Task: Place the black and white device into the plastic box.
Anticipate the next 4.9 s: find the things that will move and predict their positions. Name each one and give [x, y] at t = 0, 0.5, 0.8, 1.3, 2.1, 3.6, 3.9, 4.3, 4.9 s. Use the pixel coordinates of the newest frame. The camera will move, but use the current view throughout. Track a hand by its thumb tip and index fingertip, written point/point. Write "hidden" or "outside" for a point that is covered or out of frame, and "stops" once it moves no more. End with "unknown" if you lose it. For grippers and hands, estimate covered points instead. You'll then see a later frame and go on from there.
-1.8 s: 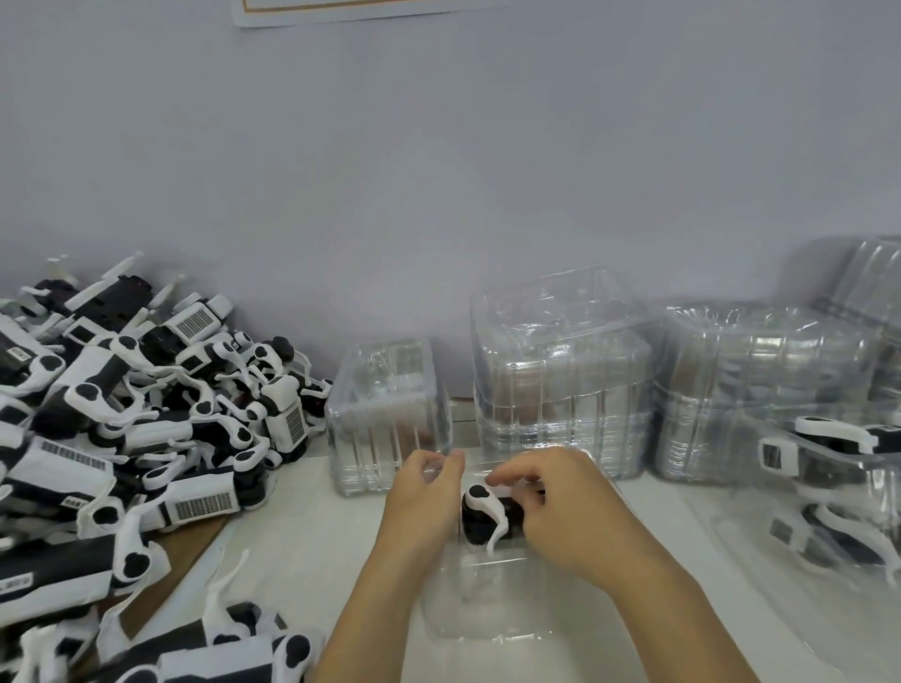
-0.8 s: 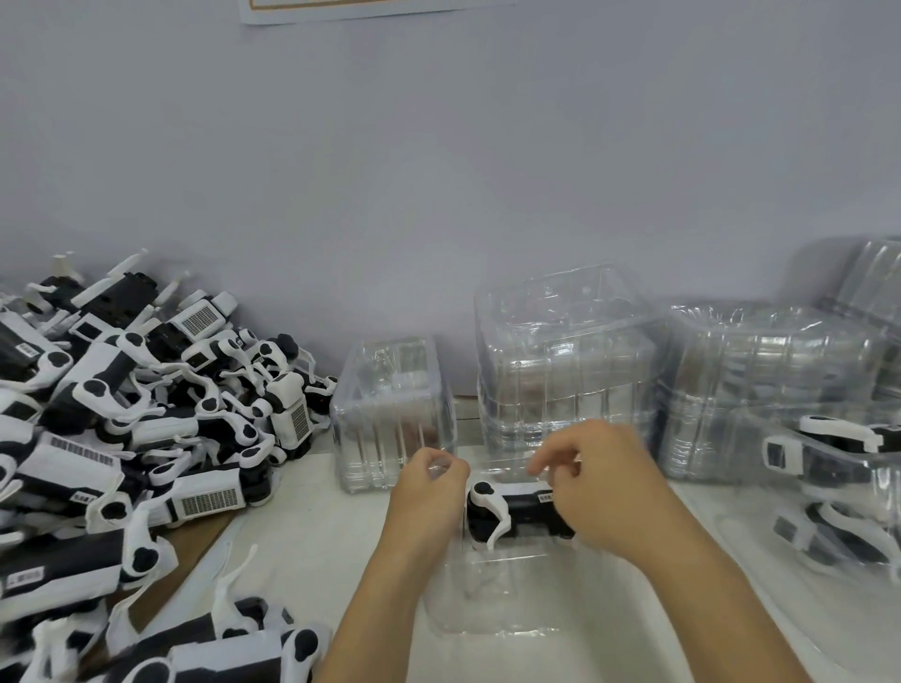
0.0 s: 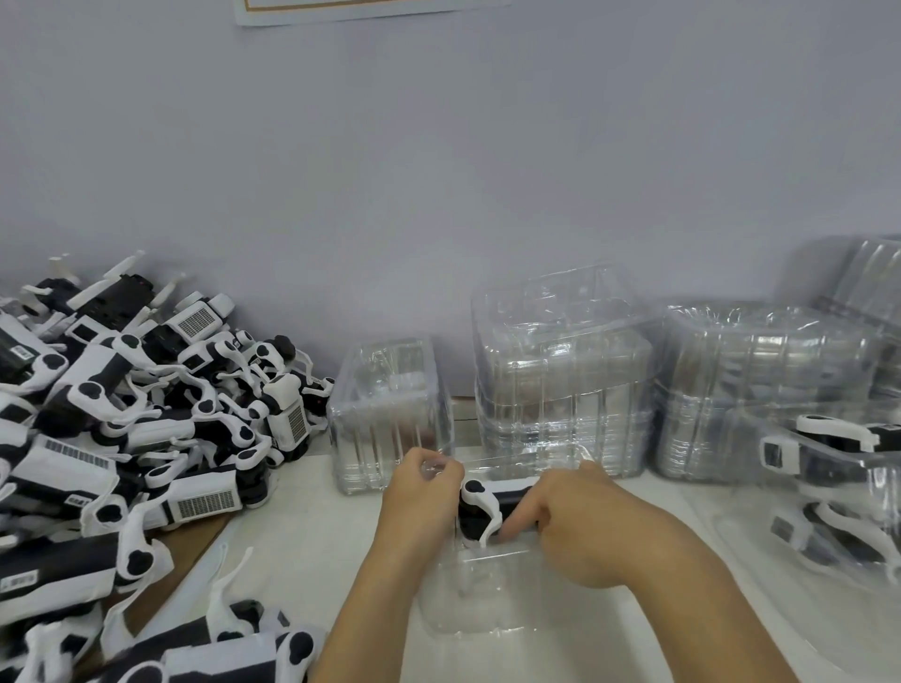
black and white robot dog device: [507, 508] [505, 507] [505, 510] [518, 509] [528, 489] [473, 379] [506, 402] [510, 405] [557, 461]
transparent plastic box: [510, 559] [508, 558] [507, 560] [516, 555] [557, 515] [466, 390] [505, 423] [515, 425] [579, 488]
left hand: [454, 460]/[456, 458] [445, 452]/[454, 452] [445, 450]/[453, 454] [465, 443]/[463, 428] [565, 555]/[541, 466] [457, 377]/[473, 366] [501, 404]/[505, 396] [514, 409]/[502, 400] [618, 551]/[576, 432]
right hand: [545, 511]/[470, 528] [535, 515]/[497, 512] [552, 507]/[510, 524] [581, 457]/[536, 461] [649, 405]/[607, 388] [540, 365]/[532, 342] [550, 352]/[553, 346] [595, 362]/[581, 340] [600, 403]/[584, 372]

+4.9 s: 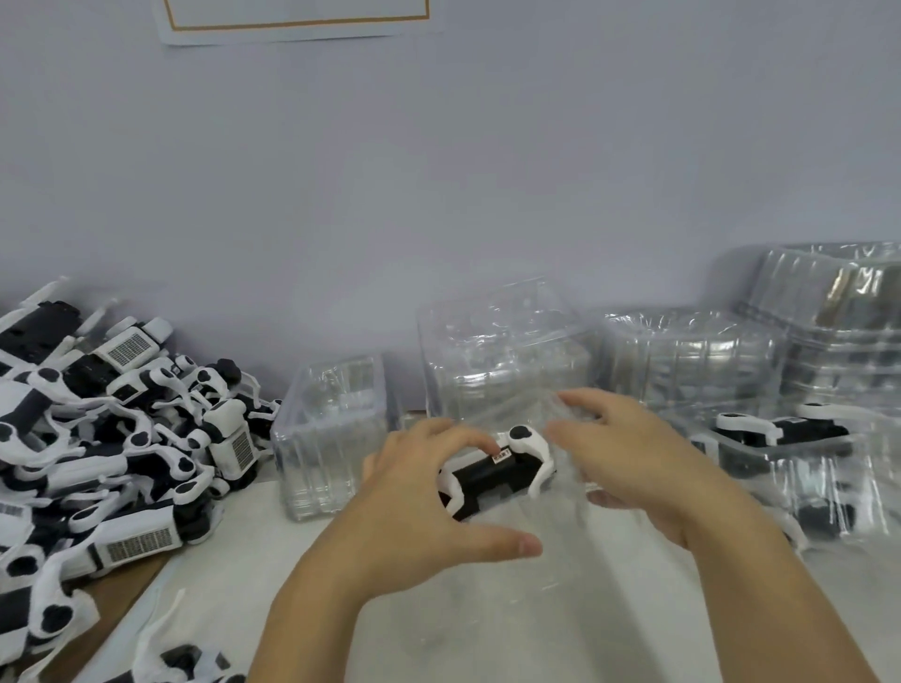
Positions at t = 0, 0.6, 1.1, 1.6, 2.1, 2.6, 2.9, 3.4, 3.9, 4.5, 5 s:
black and white robot dog device: [494, 475] [609, 380] [779, 369] [800, 354] [833, 390] [814, 373] [802, 386] [783, 372] [802, 372] stops
transparent plastic box: [514, 500] [600, 414] [772, 398] [793, 386] [828, 421] [812, 403] [801, 413] [786, 399] [800, 392] stops
left hand: [548, 560]/[513, 444] [518, 383]/[507, 363] [708, 353]/[707, 364] [738, 347]/[675, 364] [793, 368]/[690, 398] [742, 354]/[684, 367] [756, 351]/[682, 377] [754, 345]/[643, 382] [762, 371]/[687, 410] [614, 398]/[606, 415] [434, 477]/[452, 477]
right hand: [536, 414]/[520, 385] [708, 310]/[688, 323] [880, 358]/[874, 367] outside/[885, 344] outside outside/[879, 341] [900, 334]/[865, 357] outside/[875, 370] outside [698, 302]/[668, 272] [512, 353]/[492, 344]

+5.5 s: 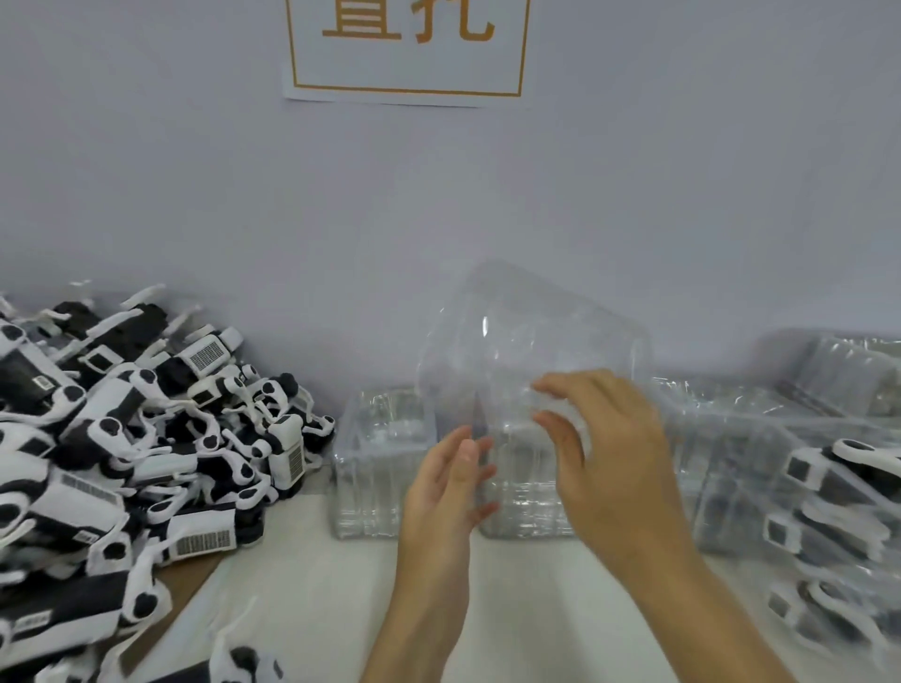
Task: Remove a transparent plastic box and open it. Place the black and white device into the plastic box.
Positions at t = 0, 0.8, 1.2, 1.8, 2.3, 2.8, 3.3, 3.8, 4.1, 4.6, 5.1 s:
transparent plastic box: [532, 359] [540, 413] [618, 408] [544, 419] [545, 521] [518, 622] [517, 626] [516, 637] stops
black and white robot dog device: [218, 667] [218, 667] [218, 667] [218, 667] [218, 667] outside outside [346, 559] [431, 490] [528, 474] [534, 497]
left hand: [476, 446]/[480, 430] [483, 458]/[479, 464] [591, 512]/[521, 406] [475, 439]/[405, 377] [459, 459]/[447, 428] [377, 496]/[352, 495] [256, 580]/[249, 568] [310, 492]/[343, 447] [356, 452]/[350, 413] [454, 457]/[443, 396] [491, 493]/[487, 451]
right hand: [546, 407]/[533, 388] [540, 480]/[535, 451] [658, 413]/[665, 410] [648, 432]/[662, 420] [600, 477]/[606, 442] [574, 542]/[587, 528] [571, 542]/[578, 540] [574, 534]/[579, 522] [547, 499]/[542, 450] [533, 473]/[544, 444] [537, 483]/[539, 455]

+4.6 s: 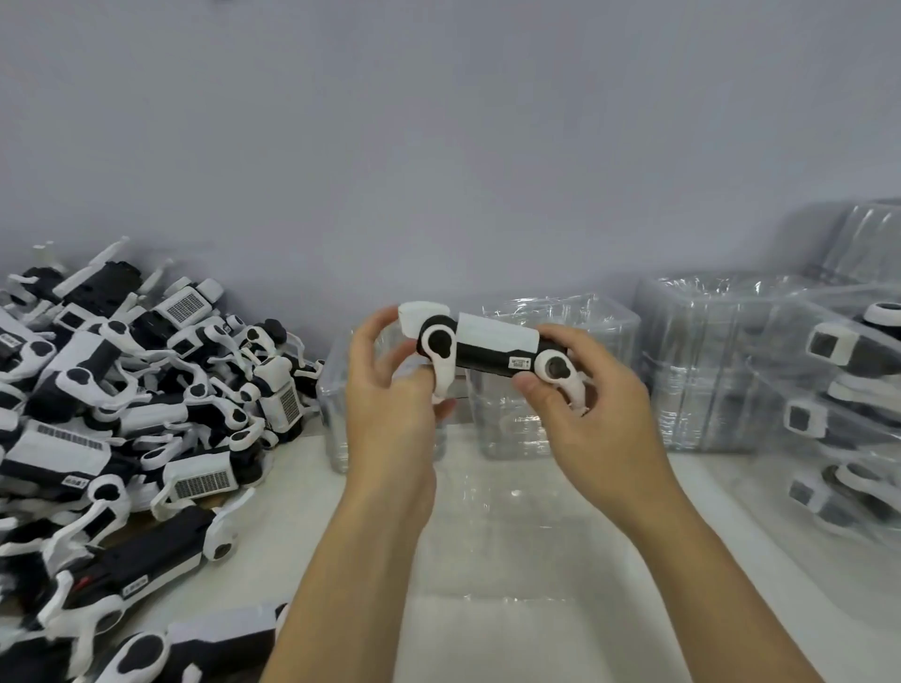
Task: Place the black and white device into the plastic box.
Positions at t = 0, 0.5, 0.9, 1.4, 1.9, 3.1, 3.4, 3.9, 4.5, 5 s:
transparent plastic box: [510, 535] [510, 535] [510, 535] [509, 535] [509, 538] [478, 548] [474, 557] [473, 546] stops
black and white robot dog device: [490, 349] [495, 378] [491, 399] [508, 418] [497, 464] [486, 464] [472, 470] [471, 466] [472, 469] [469, 477]
left hand: [433, 368]/[413, 301] [475, 400]/[465, 354] [500, 415]/[489, 358] [434, 431]/[434, 421] [430, 454]/[448, 429] [417, 426]/[427, 437] [404, 434]/[414, 447] [414, 430]/[420, 451] [411, 437]/[416, 450] [413, 467]/[416, 444]
right hand: [518, 373]/[525, 337] [526, 386]/[523, 353] [503, 417]/[502, 371] [517, 431]/[518, 392] [498, 478]/[505, 456] [468, 485]/[474, 446] [458, 494]/[462, 449] [463, 483]/[464, 444] stops

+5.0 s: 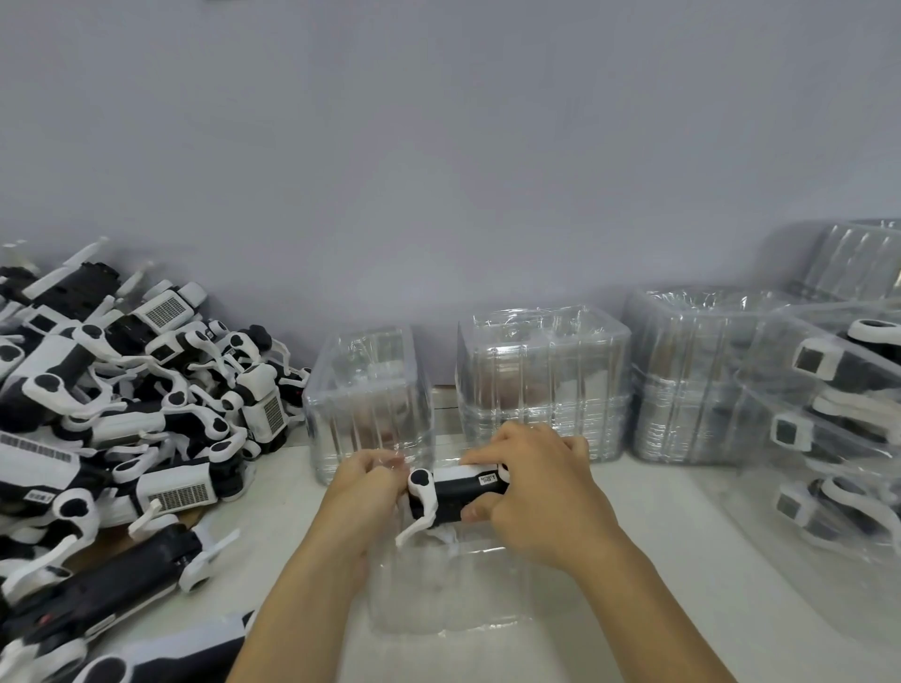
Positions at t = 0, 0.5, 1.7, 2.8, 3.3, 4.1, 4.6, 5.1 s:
transparent plastic box: [462, 563] [461, 564] [464, 567] [476, 548] [479, 547] [483, 548] [480, 547] [465, 559]
black and white robot dog device: [463, 493] [463, 502] [442, 495] [479, 491] [478, 492] [480, 493] [481, 494] [466, 490]
left hand: [401, 480]/[404, 456] [399, 493]/[405, 461] [422, 465]/[410, 454] [433, 451]/[412, 442] [431, 444]/[413, 439] [435, 447]/[415, 439] [443, 449]/[420, 443] [402, 428]/[422, 442]
right hand: [453, 497]/[454, 458] [454, 493]/[457, 449] [408, 497]/[402, 465] [527, 467]/[538, 480] [523, 465]/[533, 473] [513, 470]/[533, 469] [493, 453]/[496, 445] [424, 481]/[434, 467]

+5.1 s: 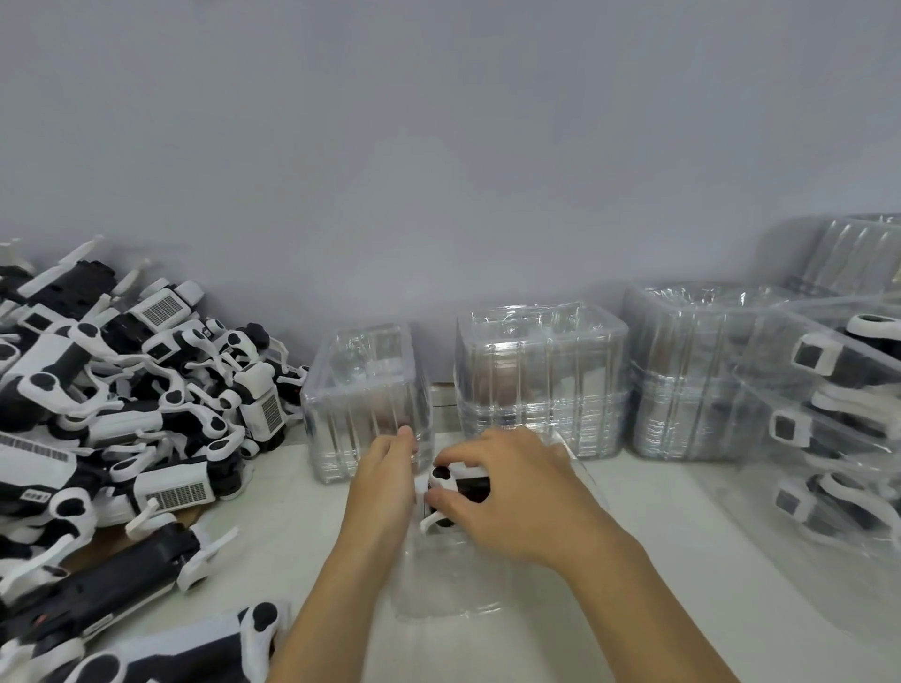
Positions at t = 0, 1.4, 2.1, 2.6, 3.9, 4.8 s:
transparent plastic box: [465, 556] [478, 549] stops
black and white robot dog device: [465, 487] [475, 496] [487, 491] [487, 487] [473, 490] [474, 487]
left hand: [401, 425]/[421, 439] [418, 448]/[424, 442] [418, 449]/[426, 443] [420, 454]/[424, 443] [415, 450]/[423, 441] [414, 442]/[424, 441]
right hand: [422, 478]/[433, 464] [471, 499]/[463, 459] [508, 490]/[506, 421] [503, 481]/[516, 414] [501, 470]/[466, 489] [522, 490]/[464, 512]

